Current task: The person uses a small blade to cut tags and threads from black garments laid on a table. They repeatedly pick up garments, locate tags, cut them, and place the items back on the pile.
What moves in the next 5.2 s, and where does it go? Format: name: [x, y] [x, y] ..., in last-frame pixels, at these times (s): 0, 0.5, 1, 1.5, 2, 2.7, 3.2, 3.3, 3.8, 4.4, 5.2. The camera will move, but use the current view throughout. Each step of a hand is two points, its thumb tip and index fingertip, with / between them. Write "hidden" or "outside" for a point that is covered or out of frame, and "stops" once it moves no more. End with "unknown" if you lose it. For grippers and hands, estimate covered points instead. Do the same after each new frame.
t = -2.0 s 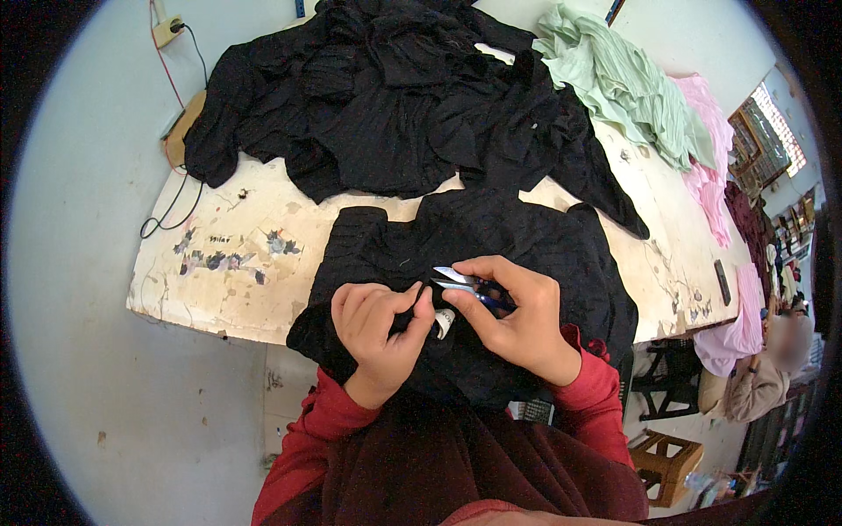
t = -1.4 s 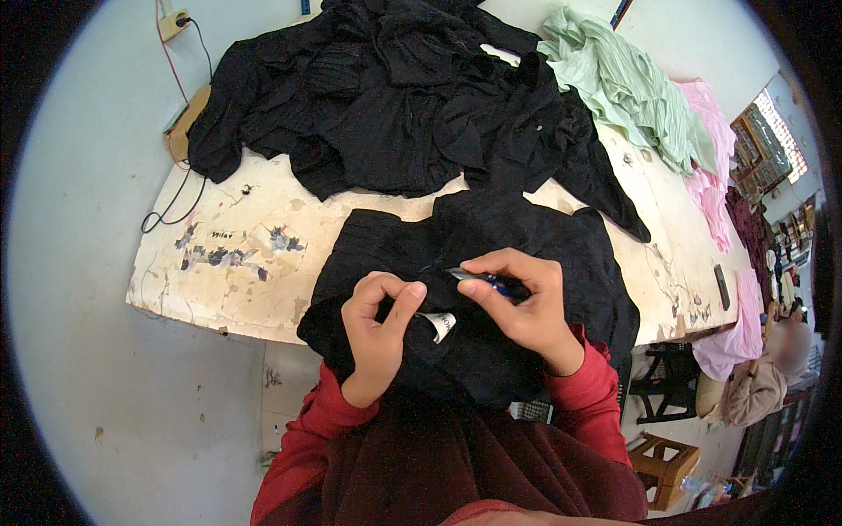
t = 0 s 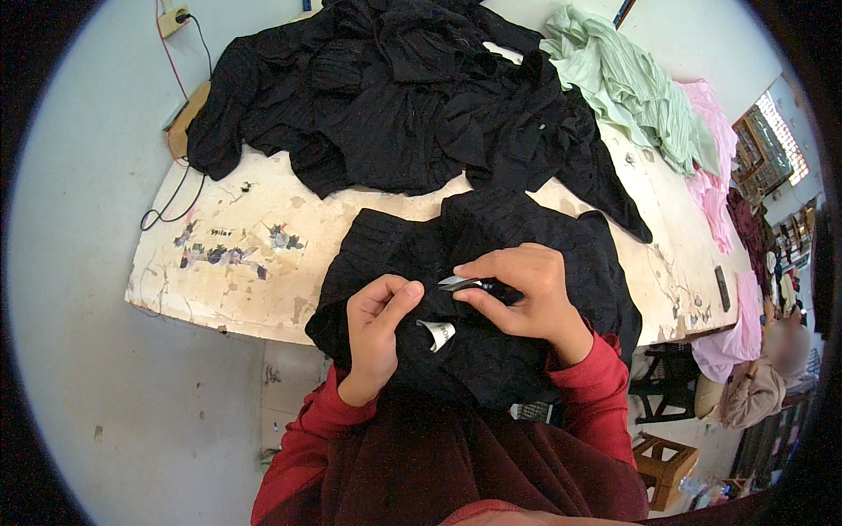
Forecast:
blue-handled thread snips: [475, 284] [479, 278] [480, 283] [469, 272] [490, 231] [549, 275] [549, 265] [549, 262] [548, 252] [503, 267] [475, 274]
black garment with white tag: [476, 316] [476, 313] [478, 315] [485, 314] [491, 272] [507, 282] [521, 221] [511, 227] [493, 222] [483, 216] [482, 223]
left hand: [413, 284]/[418, 298] [414, 285]/[420, 296] [416, 286]/[425, 293] [412, 268]/[423, 269] [431, 226]/[434, 229] [423, 252]/[426, 257] [397, 177]/[398, 190] [433, 202]/[439, 210] [432, 251]/[437, 257] [425, 253]/[426, 255] [440, 262]/[425, 263]
right hand: [463, 293]/[465, 276] [461, 293]/[461, 271] [460, 294]/[461, 274] [451, 284]/[453, 260] [452, 242]/[452, 215] [499, 268]/[505, 248] [577, 160]/[585, 127] [562, 165]/[571, 127] [527, 260]/[541, 223] [474, 269]/[481, 244] [456, 280]/[463, 259]

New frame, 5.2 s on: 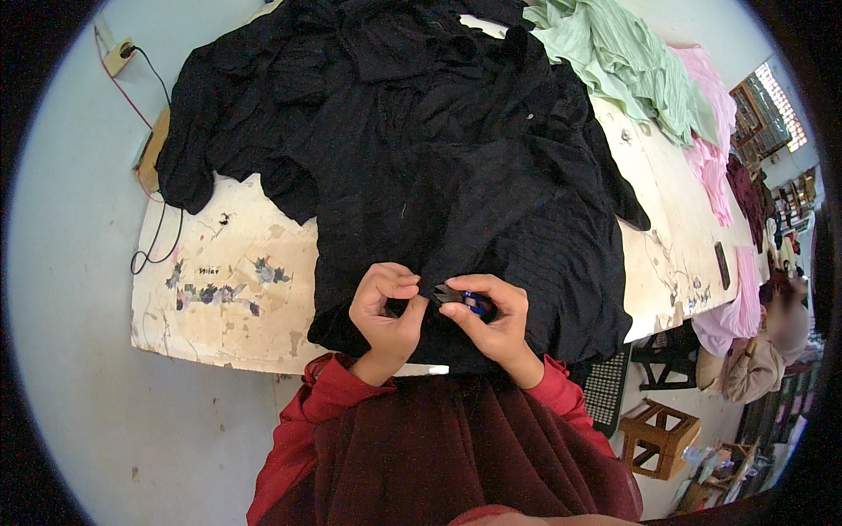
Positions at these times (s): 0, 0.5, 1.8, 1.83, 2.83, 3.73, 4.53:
blue-handled thread snips: [462, 300] [470, 300] [478, 306] [479, 298] [511, 197] [466, 256] [479, 237]
black garment with white tag: [467, 243] [462, 243] [475, 233] [476, 234] [469, 244] [491, 222] [481, 248]
left hand: [426, 287]/[411, 293] [421, 287]/[414, 294] [429, 284]/[430, 276] [431, 282]/[432, 270] [351, 231]/[354, 213] [406, 256]/[414, 232] [405, 242]/[409, 220]
right hand: [443, 308]/[449, 284] [452, 308]/[457, 282] [462, 300]/[456, 270] [457, 301]/[448, 270] [472, 185]/[494, 212] [456, 252]/[432, 232] [455, 230]/[441, 216]

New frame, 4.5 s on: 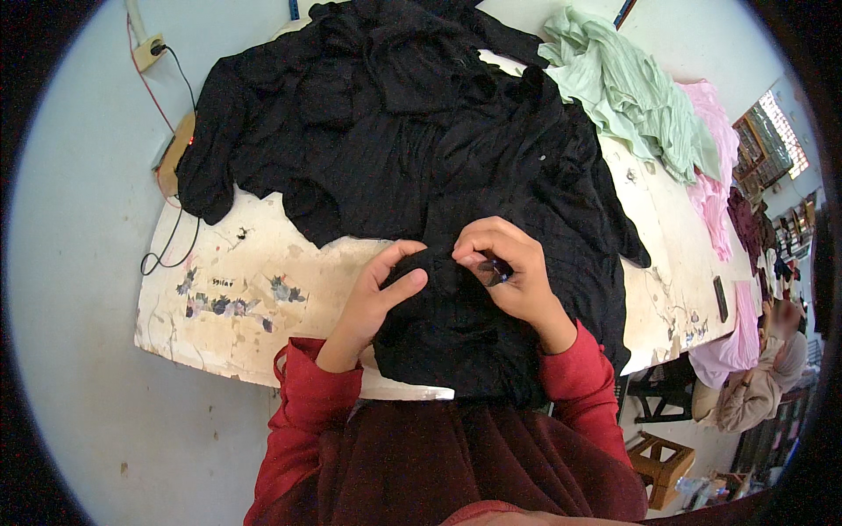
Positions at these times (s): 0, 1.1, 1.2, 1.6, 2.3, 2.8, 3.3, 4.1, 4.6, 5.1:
blue-handled thread snips: [492, 272] [539, 262] [549, 265] [478, 291] [484, 312] [634, 229] [505, 267] [491, 257] [489, 253] [493, 269]
black garment with white tag: [493, 283] [487, 277] [487, 274] [496, 260] [498, 250] [491, 264] [533, 224] [513, 229] [511, 230] [505, 246]
left hand: [424, 273]/[427, 252] [421, 284]/[429, 276] [418, 281]/[430, 277] [415, 267]/[434, 273] [417, 273]/[431, 276] [392, 243]/[397, 254] [431, 224]/[453, 225] [420, 237]/[446, 239] [421, 239]/[448, 240] [398, 224]/[464, 238]
right hand: [470, 265]/[459, 251] [504, 276]/[498, 278] [505, 274]/[502, 256] [467, 302]/[468, 277] [466, 297]/[454, 284] [615, 211]/[611, 232] [482, 255]/[489, 240] [483, 265]/[484, 246] [481, 263]/[482, 244] [480, 256]/[483, 228]

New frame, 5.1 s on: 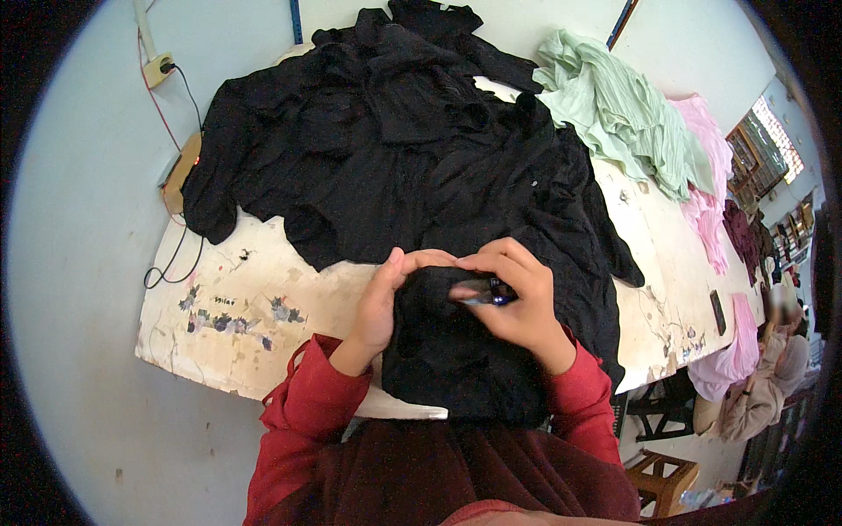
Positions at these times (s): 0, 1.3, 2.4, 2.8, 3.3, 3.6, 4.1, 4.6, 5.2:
blue-handled thread snips: [483, 292] [520, 318] [493, 309] [482, 312] [484, 299] [478, 306] [485, 301] [526, 320] [492, 320]
black garment with white tag: [493, 270] [504, 286] [504, 272] [499, 271] [498, 267] [506, 256] [501, 260] [497, 297] [500, 286]
left hand: [392, 249]/[455, 263] [409, 293]/[426, 290] [420, 286]/[429, 307] [420, 289]/[431, 309] [428, 291]/[431, 312] [430, 321]/[439, 284] [427, 330]/[419, 282] [438, 342]/[444, 341] [452, 361]/[459, 362]
right hand: [470, 280]/[472, 253] [476, 313]/[471, 287] [479, 324]/[477, 291] [465, 324]/[464, 302] [473, 308]/[473, 287] [449, 310]/[448, 289] [463, 307]/[459, 289] [502, 336]/[506, 282] [483, 327]/[487, 310]

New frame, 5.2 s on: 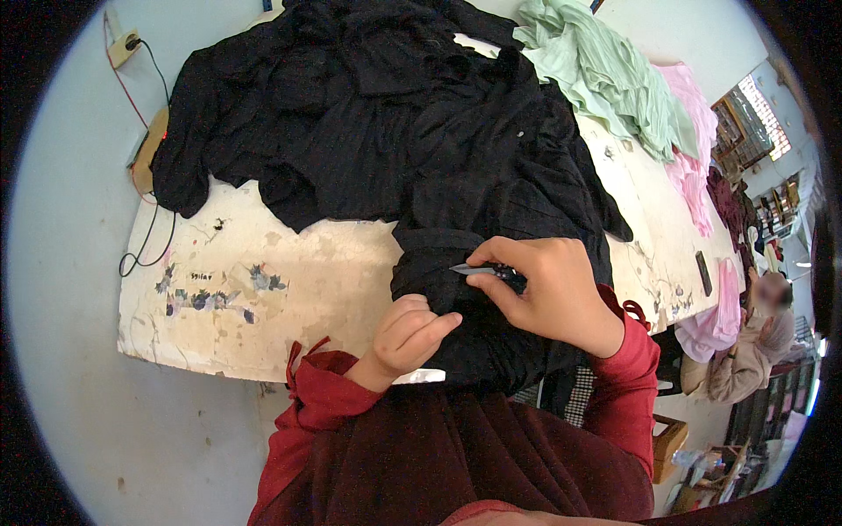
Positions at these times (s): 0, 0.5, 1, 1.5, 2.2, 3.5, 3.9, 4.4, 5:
blue-handled thread snips: [489, 271] [507, 248] [492, 245] [477, 281] [471, 273] [494, 284] [482, 255] [511, 330] [531, 179]
black garment with white tag: [493, 237] [487, 245] [496, 222] [498, 234] [494, 226] [499, 220] [501, 249] [500, 255] [522, 277]
left hand: [447, 319]/[455, 319] [445, 321]/[449, 316] [413, 287]/[428, 282] [416, 292]/[416, 298] [413, 288]/[423, 292] [392, 269]/[414, 267] [393, 268]/[409, 264] [371, 258]/[393, 259] [473, 292]/[476, 323]
right hand: [481, 279]/[484, 261] [483, 265]/[480, 228] [459, 260]/[459, 269] [468, 300]/[466, 272] [462, 289]/[460, 264] [480, 282]/[463, 264] [459, 252]/[447, 228] [467, 332]/[473, 292] [513, 182]/[518, 157]

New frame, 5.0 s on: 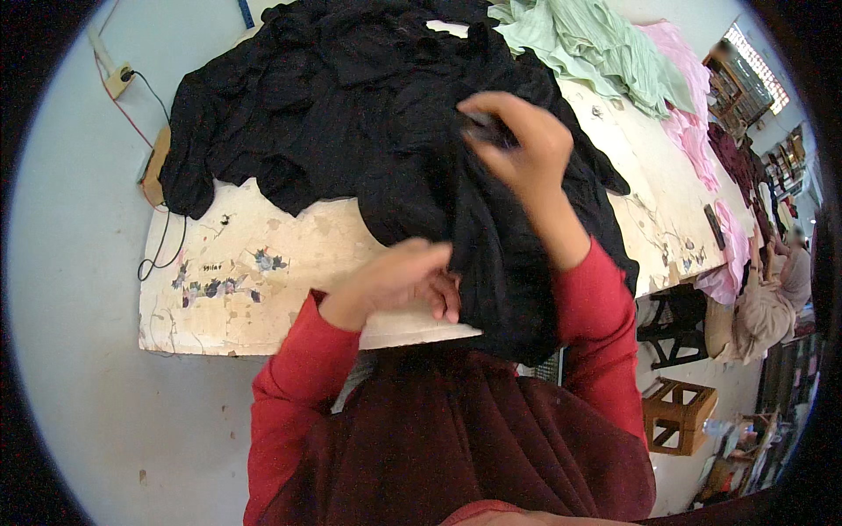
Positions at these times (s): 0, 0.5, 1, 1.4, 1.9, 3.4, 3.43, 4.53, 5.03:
blue-handled thread snips: [489, 129] [521, 113] [485, 220] [475, 229] [460, 203] [497, 257] [504, 258] [478, 228] [498, 225]
black garment with white tag: [497, 224] [412, 177] [427, 187] [416, 194] [407, 194] [407, 192] [405, 195] [403, 187] [403, 187]
left hand: [453, 244]/[463, 277] [242, 107]/[267, 88] [376, 268]/[392, 253] [381, 226]/[395, 231] [389, 228]/[389, 232] [395, 243]/[423, 247] [393, 242]/[422, 249] [393, 229]/[424, 244] [387, 229]/[420, 232]
right hand: [475, 135]/[472, 110] [502, 93]/[500, 78] [467, 205]/[463, 193] [448, 213]/[447, 208] [437, 195]/[446, 172] [439, 260]/[437, 245] [448, 264]/[446, 249] [457, 231]/[467, 214] [476, 221]/[486, 206]

